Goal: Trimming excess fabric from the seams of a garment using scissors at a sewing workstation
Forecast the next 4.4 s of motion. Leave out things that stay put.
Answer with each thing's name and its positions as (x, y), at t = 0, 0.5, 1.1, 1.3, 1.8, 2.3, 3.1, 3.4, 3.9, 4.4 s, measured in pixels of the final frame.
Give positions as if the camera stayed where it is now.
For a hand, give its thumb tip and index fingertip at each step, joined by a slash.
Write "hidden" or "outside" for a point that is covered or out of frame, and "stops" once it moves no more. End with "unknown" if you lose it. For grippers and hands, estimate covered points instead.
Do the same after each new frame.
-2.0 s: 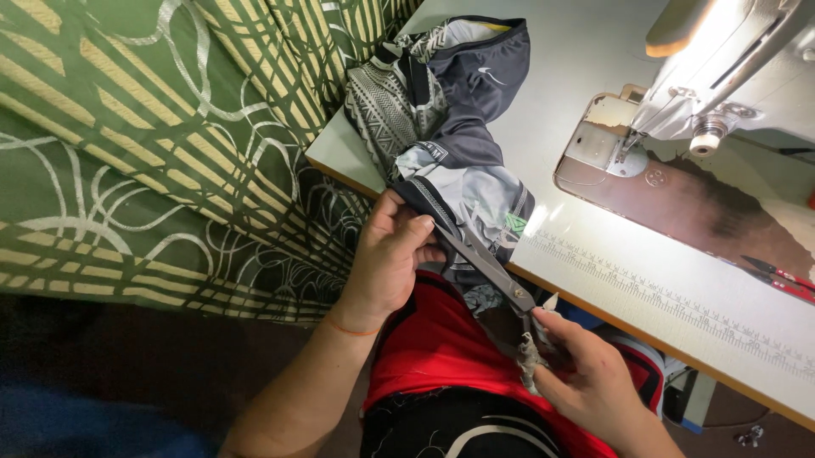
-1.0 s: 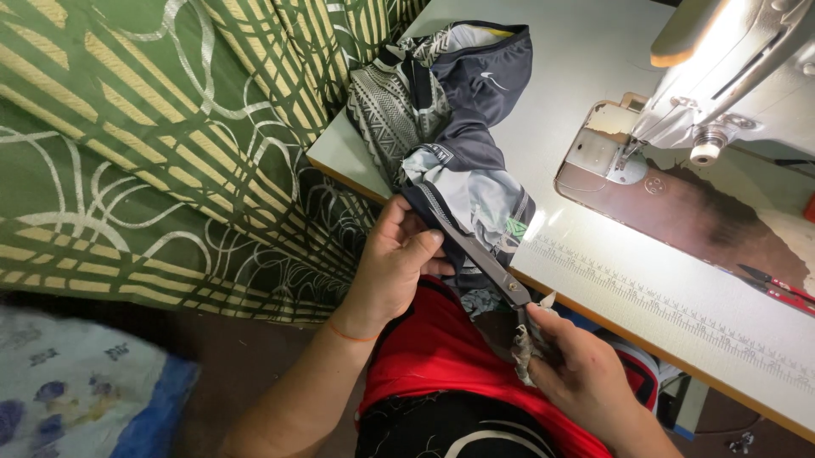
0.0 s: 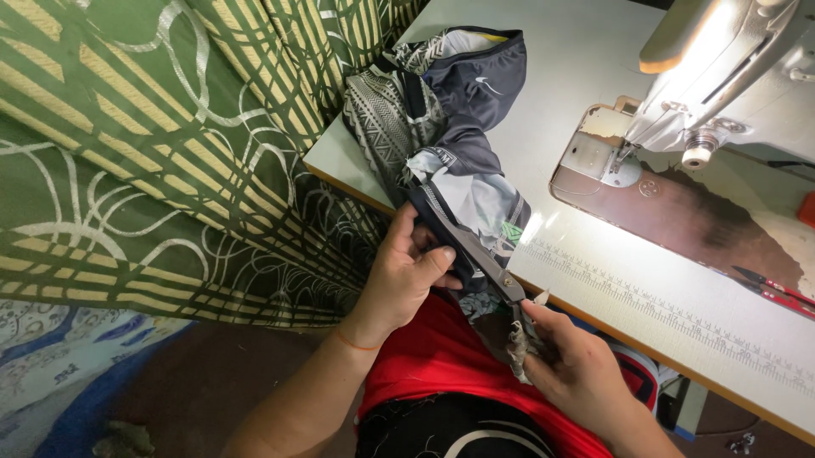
large metal scissors with cloth-wrapped handle: (506, 282) (507, 301) (508, 290) (508, 287) (507, 283) (504, 281) (505, 285) (504, 278) (505, 285) (517, 304)
left hand: (450, 252)/(437, 202) (408, 213)/(413, 185) (429, 232)/(418, 181) (430, 232)/(418, 179) (432, 235)/(413, 180) (434, 237)/(416, 179) (443, 245)/(422, 186) (450, 251)/(430, 190) (423, 224)/(432, 197) (429, 203)/(429, 196)
right hand: (529, 358)/(527, 306) (539, 376)/(531, 320) (528, 364)/(531, 310) (530, 361)/(533, 308) (529, 358)/(531, 304) (525, 355)/(528, 302) (526, 359)/(525, 307) (522, 353)/(524, 300) (528, 360)/(525, 307) (544, 374)/(539, 325)

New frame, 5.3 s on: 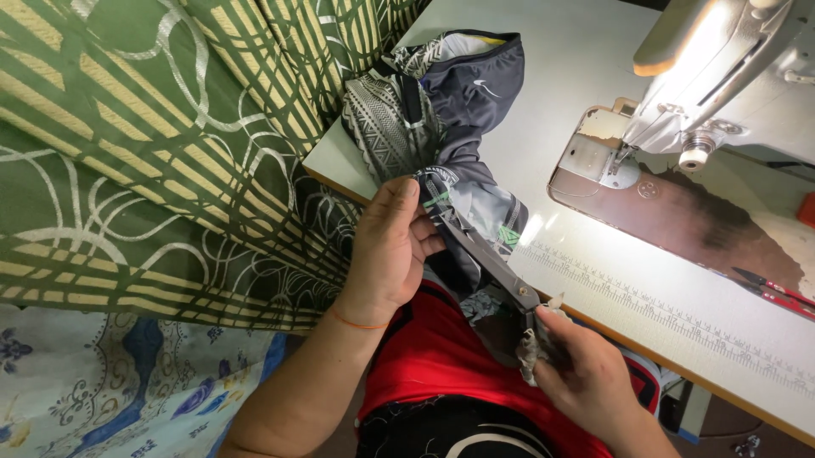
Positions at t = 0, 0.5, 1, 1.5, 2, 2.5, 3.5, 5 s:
large metal scissors with cloth-wrapped handle: (521, 291) (514, 281) (510, 283) (514, 286) (511, 287) (512, 291) (522, 303) (513, 267)
dark grey patterned jersey: (452, 149) (450, 150) (451, 151) (452, 151) (453, 154) (453, 154) (463, 167) (465, 124)
left hand: (409, 186)/(417, 189) (415, 193)/(422, 193) (415, 197)/(424, 192) (432, 216)/(435, 216) (439, 228)/(442, 222) (439, 230)/(442, 222) (487, 136)/(478, 149) (414, 188)/(417, 186)
right hand: (541, 362)/(544, 312) (529, 350)/(535, 302) (530, 357)/(534, 305) (535, 360)/(534, 309) (524, 358)/(533, 308) (531, 366)/(531, 313) (551, 378)/(550, 324) (548, 351)/(539, 291)

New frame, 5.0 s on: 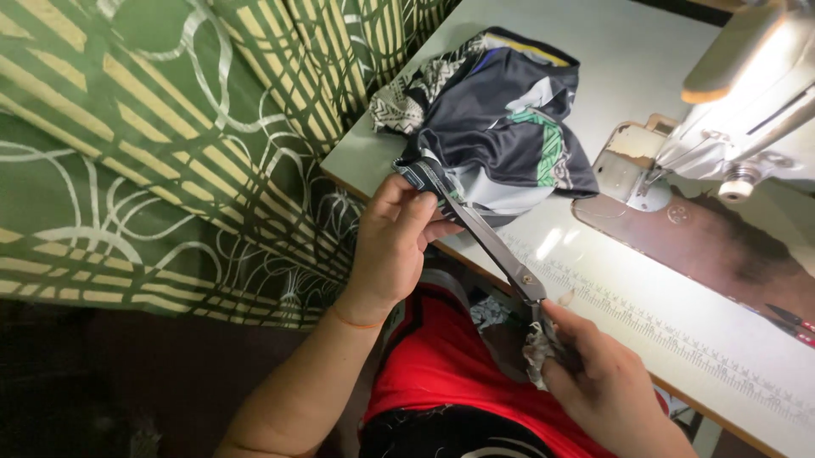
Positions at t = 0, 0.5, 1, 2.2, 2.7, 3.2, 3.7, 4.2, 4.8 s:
large metal scissors with cloth-wrapped handle: (525, 280) (526, 260) (525, 257) (521, 280) stops
left hand: (429, 197)/(432, 194) (460, 205)/(456, 189) (463, 210)/(459, 185) (434, 189)/(440, 147) (443, 209)/(450, 150) (439, 208)/(446, 150) (439, 205)/(436, 143) (440, 205)/(431, 139) (452, 210)/(433, 139)
right hand: (555, 369)/(551, 307) (545, 346)/(548, 285) (545, 342)/(546, 285) (548, 364)/(545, 306) (541, 355)/(548, 302) (542, 351)/(546, 299) (544, 356)/(547, 301) stops

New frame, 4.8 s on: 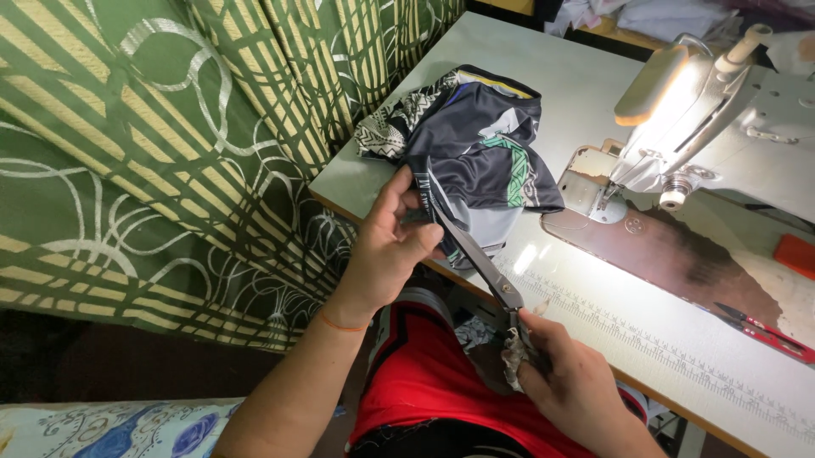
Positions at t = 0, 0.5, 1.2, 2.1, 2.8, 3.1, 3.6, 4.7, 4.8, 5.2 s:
large metal scissors with cloth-wrapped handle: (506, 291) (506, 294) (500, 286) (480, 323) (480, 335) (517, 329) (502, 344) (492, 311) (488, 311) (483, 303)
dark grey patterned jersey: (467, 162) (467, 162) (468, 161) (463, 165) (468, 165) (480, 166) (458, 168) (453, 172) stops
left hand: (435, 228)/(416, 165) (429, 222)/(414, 172) (437, 237)/(422, 180) (414, 239)/(390, 205) (407, 196)/(410, 198) (418, 122)/(428, 143) (370, 194)/(370, 220) (390, 234)/(392, 210) (392, 235)/(395, 213) (397, 238)/(401, 217)
right hand: (529, 370)/(527, 315) (529, 373)/(527, 318) (521, 366)/(522, 312) (514, 392)/(506, 345) (514, 403)/(503, 356) (547, 406)/(544, 352) (537, 421)/(530, 365) (520, 392)/(515, 333) (516, 389)/(510, 333) (511, 379)/(504, 325)

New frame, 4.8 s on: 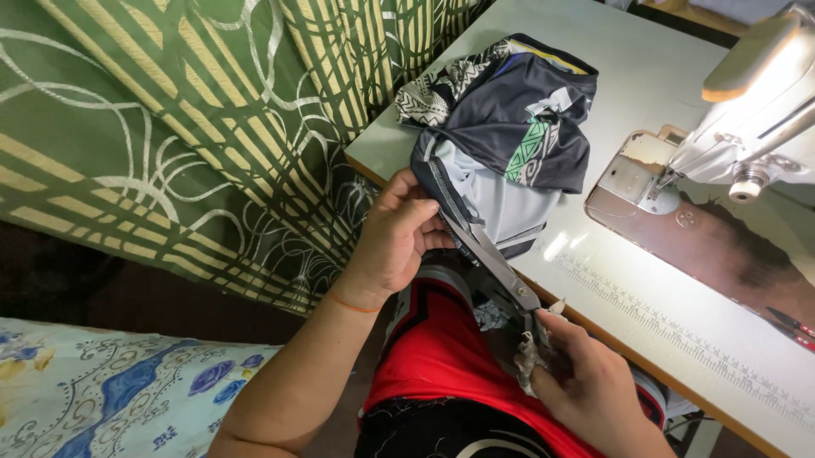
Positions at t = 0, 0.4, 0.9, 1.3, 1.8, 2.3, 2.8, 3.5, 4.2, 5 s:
large metal scissors with cloth-wrapped handle: (521, 293) (516, 284) (516, 285) (519, 286) (520, 283) (517, 277) (522, 305) (529, 308) (512, 290) (509, 286)
left hand: (434, 204)/(439, 182) (439, 208)/(444, 187) (440, 212)/(446, 187) (445, 212)/(447, 171) (460, 227)/(461, 182) (463, 234)/(460, 186) (436, 211)/(453, 187) (451, 221)/(459, 183) (453, 232)/(461, 182) (451, 226)/(453, 179)
right hand: (542, 373)/(542, 316) (538, 362)/(536, 309) (535, 363)/(534, 309) (535, 364)/(537, 310) (534, 361)/(539, 308) (533, 356)/(537, 304) (541, 383)/(541, 327) (542, 386)/(548, 332) (524, 368)/(531, 315) (518, 363)/(528, 311)

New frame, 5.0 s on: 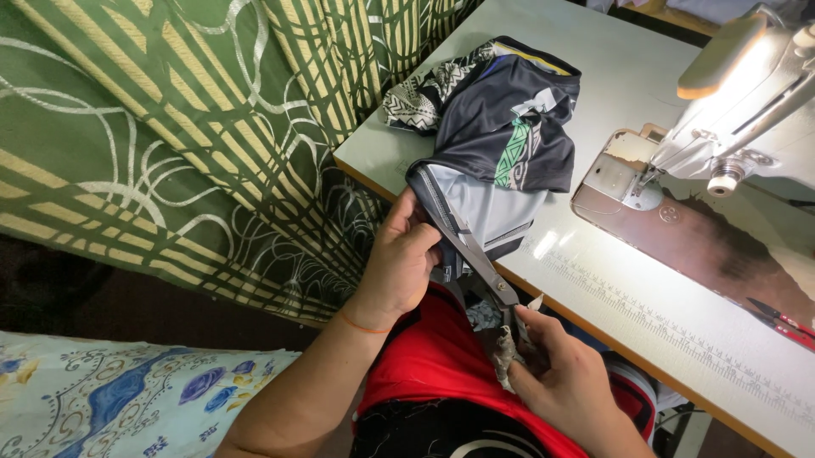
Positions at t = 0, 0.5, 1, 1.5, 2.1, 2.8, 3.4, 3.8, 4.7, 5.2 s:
large metal scissors with cloth-wrapped handle: (500, 288) (498, 283) (501, 288) (504, 285) (505, 283) (505, 323) (527, 332) (513, 355) (596, 313) (559, 317)
dark grey patterned jersey: (486, 149) (486, 149) (488, 150) (491, 149) (492, 150) (497, 150) (513, 153) (496, 157) (488, 147) (484, 155)
left hand: (441, 229)/(442, 182) (447, 230)/(445, 185) (447, 238)/(447, 185) (453, 235)/(457, 197) (459, 245)/(458, 201) (455, 216)/(460, 188) (508, 161)/(495, 175) (436, 184)/(454, 161) (410, 168)/(409, 186) (431, 232)/(426, 245)
right hand: (511, 364)/(519, 311) (514, 363)/(517, 308) (517, 366)/(519, 313) (520, 365)/(521, 312) (518, 361)/(523, 309) (537, 397)/(529, 345) (553, 410)/(548, 355) (556, 430)/(539, 376) (619, 399)/(609, 343) (582, 399)/(575, 346)

